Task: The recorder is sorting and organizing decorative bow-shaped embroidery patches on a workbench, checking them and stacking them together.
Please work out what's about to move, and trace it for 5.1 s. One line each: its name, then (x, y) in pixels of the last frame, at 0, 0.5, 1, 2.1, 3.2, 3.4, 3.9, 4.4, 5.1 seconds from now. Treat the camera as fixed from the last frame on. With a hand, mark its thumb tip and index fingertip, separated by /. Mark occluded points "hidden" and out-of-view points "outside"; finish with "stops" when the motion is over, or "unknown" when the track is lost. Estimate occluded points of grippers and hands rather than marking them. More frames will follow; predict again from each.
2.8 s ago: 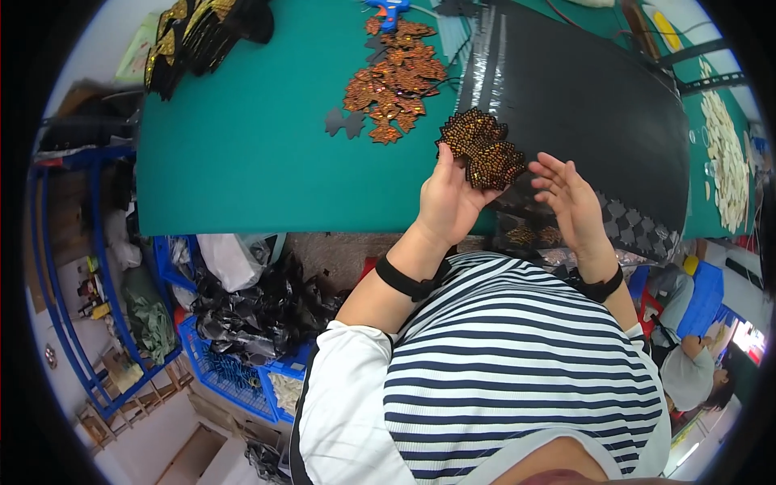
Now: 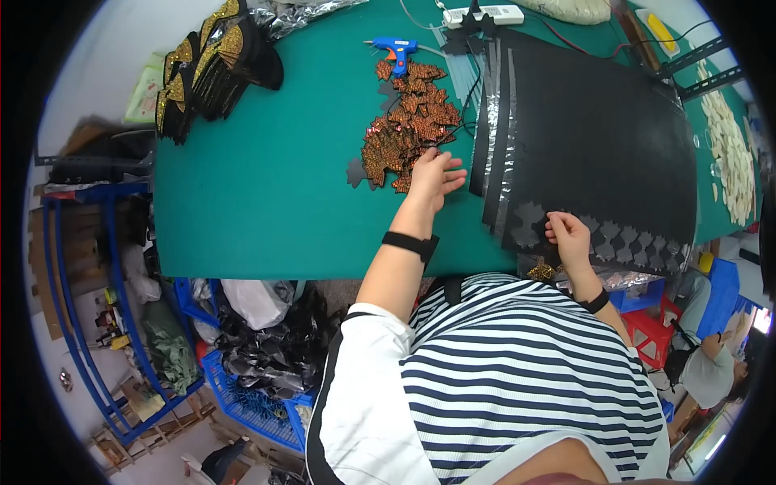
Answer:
black die-cut sheet with clear film: (592, 145) (592, 145) (592, 145) (606, 170) (582, 182) (572, 176) (601, 178) (628, 151) (638, 186)
left hand: (447, 152)/(438, 150) (446, 131)/(425, 125) (547, 473)/(561, 473) (561, 314)/(575, 297) (461, 222)/(463, 218) (463, 212)/(466, 206) (514, 172)/(527, 156) (521, 190)/(527, 177) (464, 208)/(448, 145)
right hand: (552, 216)/(547, 215) (552, 217)/(547, 214) (553, 221)/(547, 218) (615, 261)/(623, 248) (544, 300)/(545, 287) (609, 283)/(620, 276) (693, 268)/(690, 259) (736, 235)/(731, 226) (709, 272)/(704, 259)

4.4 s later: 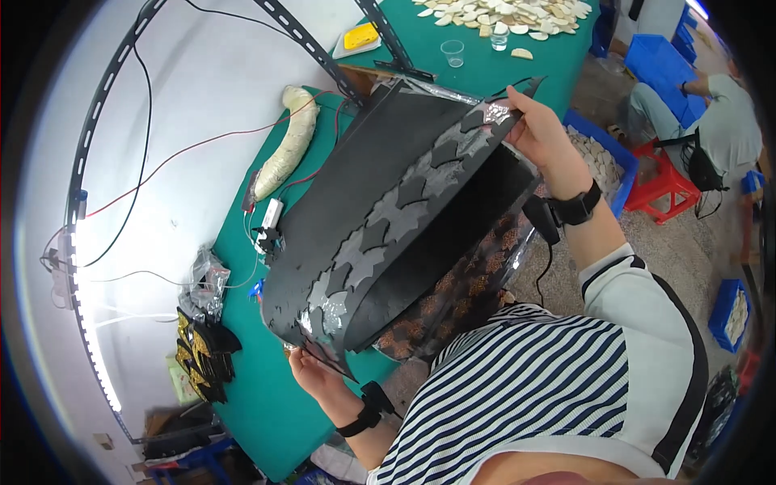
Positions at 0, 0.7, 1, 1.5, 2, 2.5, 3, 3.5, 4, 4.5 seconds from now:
black die-cut sheet with clear film: (370, 212) (389, 225) (369, 255) (405, 265) (370, 300) (366, 306) (375, 305) (380, 310) (375, 305) (380, 303)
bunch of amber rhinestone bow patches: hidden hidden hidden hidden hidden hidden (386, 282) (371, 341) (380, 361) (399, 298)
left hand: (297, 349)/(299, 338) (251, 391)/(246, 370) (211, 367)/(209, 352) (368, 380)/(368, 374) (382, 392)/(382, 380) (381, 383)/(382, 382) (370, 388)/(374, 376) (385, 376)/(386, 371) (386, 372)/(383, 364) (371, 370)/(381, 362)
right hand: (507, 87)/(494, 92) (533, 162)/(518, 160) (477, 171)/(461, 173) (517, 262)/(519, 281) (390, 378)/(384, 369) (376, 382)/(372, 372) (391, 277)/(392, 273) (383, 349)/(375, 344) (386, 366)/(384, 357) (405, 301)/(407, 290)

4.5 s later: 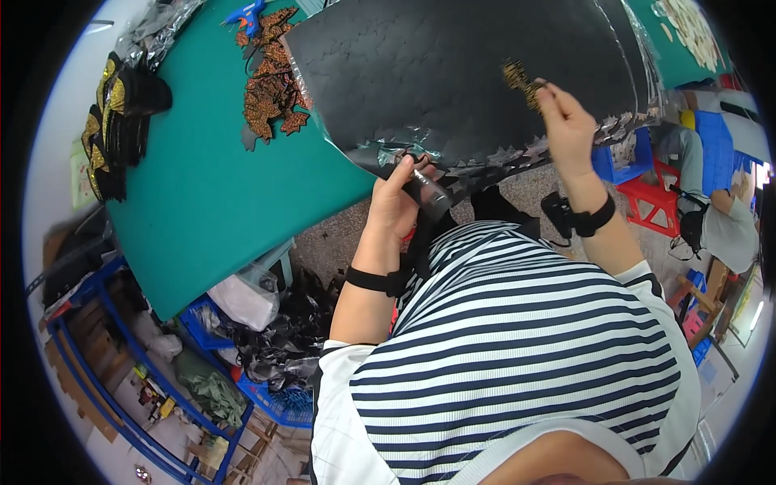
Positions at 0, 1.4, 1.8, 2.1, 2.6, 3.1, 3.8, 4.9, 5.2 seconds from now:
black die-cut sheet with clear film: (461, 79) (435, 57) (440, 84) (443, 80) (435, 57) (443, 89) (443, 92) (433, 75) (433, 68)
bunch of amber rhinestone bow patches: (525, 85) (370, 119) (487, 22) (425, 76) (385, 113) (478, 52) (425, 62) (393, 23) (369, 67)
left hand: (409, 160)/(417, 156) (360, 137)/(368, 134) (330, 154)/(338, 147) (368, 144)/(367, 135) (372, 130)/(376, 118) (344, 149)/(361, 133) (297, 127)/(307, 121) (307, 133)/(314, 120) (304, 142)/(305, 133)
right hand: (540, 93)/(540, 83) (373, 134)/(371, 114) (505, 23)/(501, 30) (432, 85)/(432, 70) (385, 122)/(386, 98) (491, 52)/(488, 55) (430, 66)/(431, 55) (399, 16)/(399, 24) (362, 73)/(367, 61)

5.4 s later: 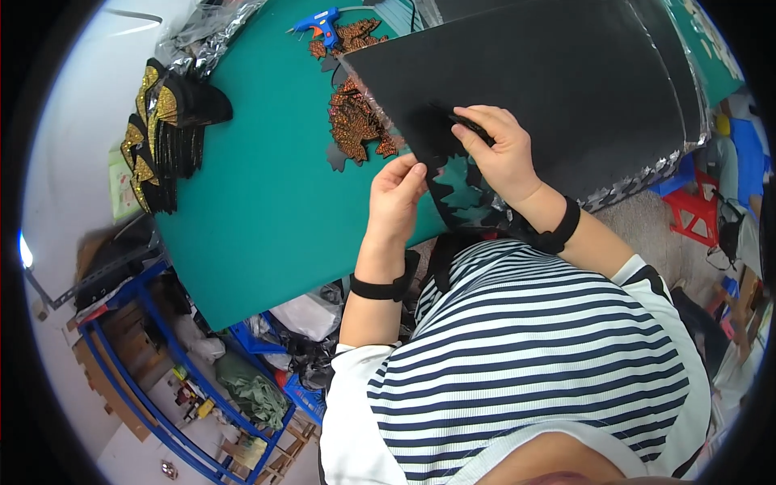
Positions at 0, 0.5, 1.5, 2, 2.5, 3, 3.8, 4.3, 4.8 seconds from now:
black die-cut sheet with clear film: (533, 109) (541, 110) (523, 93) (530, 94) (518, 102) (524, 113) (524, 105) (516, 96) (514, 83)
bunch of amber rhinestone bow patches: (467, 124) (472, 127) (460, 69) (460, 54) (505, 51) (494, 119) (550, 71) (489, 44) (435, 85)
left hand: (421, 165)/(424, 159) (435, 159)/(437, 156) (399, 117)/(402, 108) (400, 114)/(402, 104) (408, 131)/(413, 123) (442, 150)/(442, 147) (441, 148)/(439, 140) (395, 100)/(400, 97) (412, 95)/(414, 91)
right hand: (459, 132)/(459, 113) (465, 123)/(461, 128) (443, 66)/(448, 52) (468, 53)/(470, 58) (506, 53)/(510, 53) (489, 127)/(497, 107) (560, 70)/(562, 67) (481, 48)/(493, 41) (418, 92)/(429, 67)

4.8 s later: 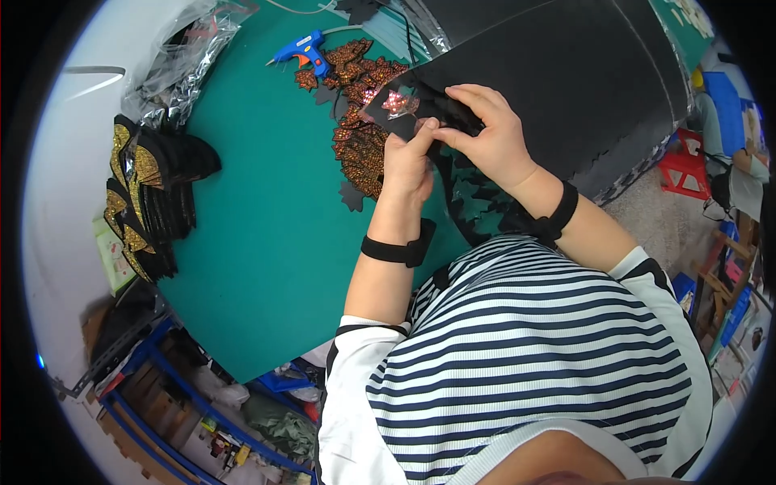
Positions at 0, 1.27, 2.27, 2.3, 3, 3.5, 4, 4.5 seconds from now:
black die-cut sheet with clear film: (540, 103) (538, 121) (551, 117) (554, 115) (540, 120) (544, 121) (550, 133) (548, 137)
bunch of amber rhinestone bow patches: (455, 109) (559, 104) (356, 82) stops
left hand: (433, 123)/(432, 117) (362, 172)/(396, 150) (337, 103)/(339, 97) (340, 103)/(342, 97) (440, 188)/(439, 187) (414, 198)/(442, 181) (473, 193)/(473, 192) (445, 174)/(468, 185)
right hand: (445, 122)/(453, 94) (574, 113)/(571, 107) (467, 181)/(467, 170) (471, 182)/(471, 170) (537, 202)/(533, 196) (543, 204)/(539, 196) (545, 203)/(543, 193) (482, 258)/(478, 233)

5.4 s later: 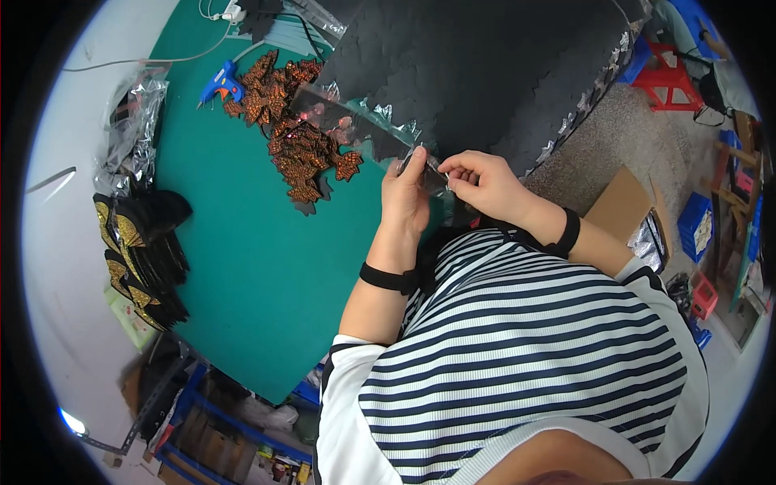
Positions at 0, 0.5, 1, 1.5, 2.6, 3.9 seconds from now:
black die-cut sheet with clear film: (467, 73) (466, 73) (473, 65) (456, 65) (446, 82) (458, 90)
few amber rhinestone bow patches: hidden hidden hidden (577, 65) (500, 140) (617, 117)
left hand: (417, 150)/(419, 149) (427, 151)/(431, 152) (433, 147)/(433, 141) (395, 145)/(403, 142) (448, 186)/(453, 174) (429, 167)/(429, 163)
right hand: (452, 183)/(442, 171) (500, 148)/(498, 136) (450, 146)/(462, 123) (599, 55)/(590, 55) (505, 145)/(505, 142) (638, 112)/(633, 113)

